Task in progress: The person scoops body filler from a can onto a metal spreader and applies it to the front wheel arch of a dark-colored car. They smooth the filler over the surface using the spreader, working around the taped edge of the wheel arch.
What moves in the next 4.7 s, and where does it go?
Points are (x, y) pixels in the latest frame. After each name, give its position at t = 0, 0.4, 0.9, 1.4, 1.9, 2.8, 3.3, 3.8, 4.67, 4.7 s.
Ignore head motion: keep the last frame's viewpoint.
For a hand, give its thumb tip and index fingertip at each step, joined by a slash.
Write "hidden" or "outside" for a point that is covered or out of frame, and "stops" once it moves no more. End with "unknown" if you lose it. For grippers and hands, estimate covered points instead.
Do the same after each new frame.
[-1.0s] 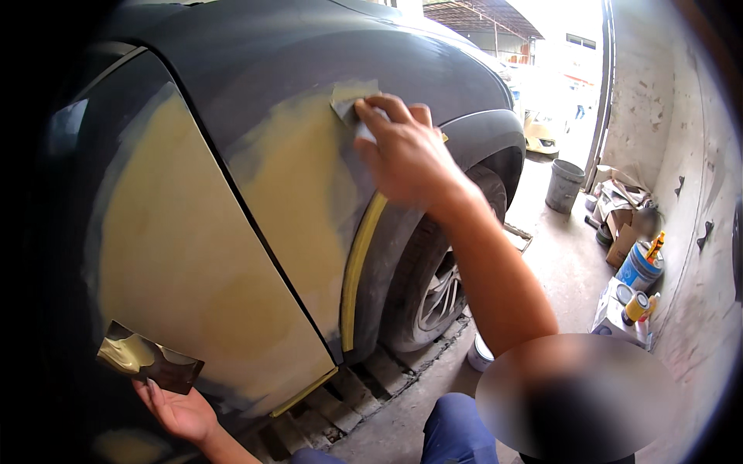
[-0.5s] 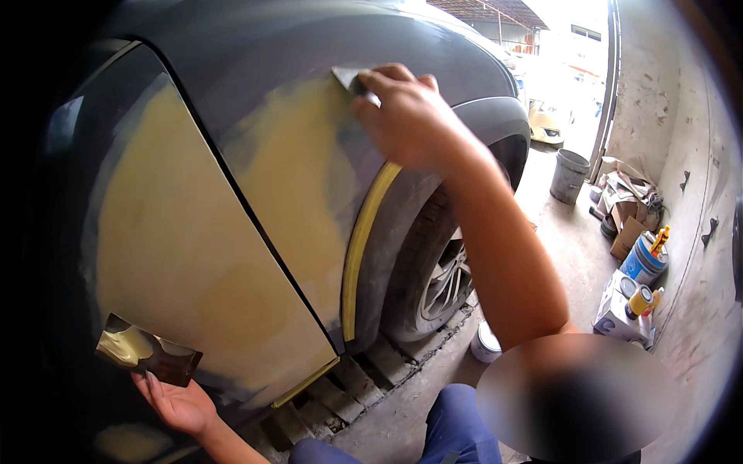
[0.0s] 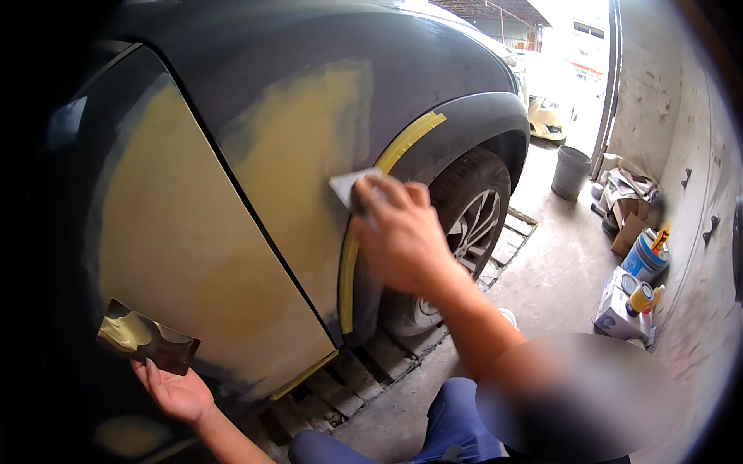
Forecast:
small metal spreader: (354, 189) (355, 159) (361, 138) (325, 263) (326, 267) (328, 205) (341, 241) (289, 108) (333, 136) (330, 150)
wide metal plate with yellow filler: (147, 338) (147, 338) (145, 334) (149, 335) (233, 334) (214, 339) (250, 333) (234, 353) (229, 359) (229, 359)
left hand: (144, 364)/(134, 337) (144, 367)/(132, 339) (143, 363)/(133, 337) (148, 363)/(137, 334) (221, 371)/(206, 335) (206, 368)/(196, 333) (237, 365)/(226, 324) (227, 380)/(213, 347) (225, 387)/(215, 352) (225, 387)/(215, 352)
right hand: (366, 217)/(370, 175) (349, 185)/(362, 153) (358, 171)/(372, 139) (327, 292)/(334, 252) (360, 296)/(343, 263) (331, 245)/(332, 201) (367, 280)/(352, 239) (298, 149)/(299, 102) (344, 155)/(350, 117) (339, 179)/(345, 138)

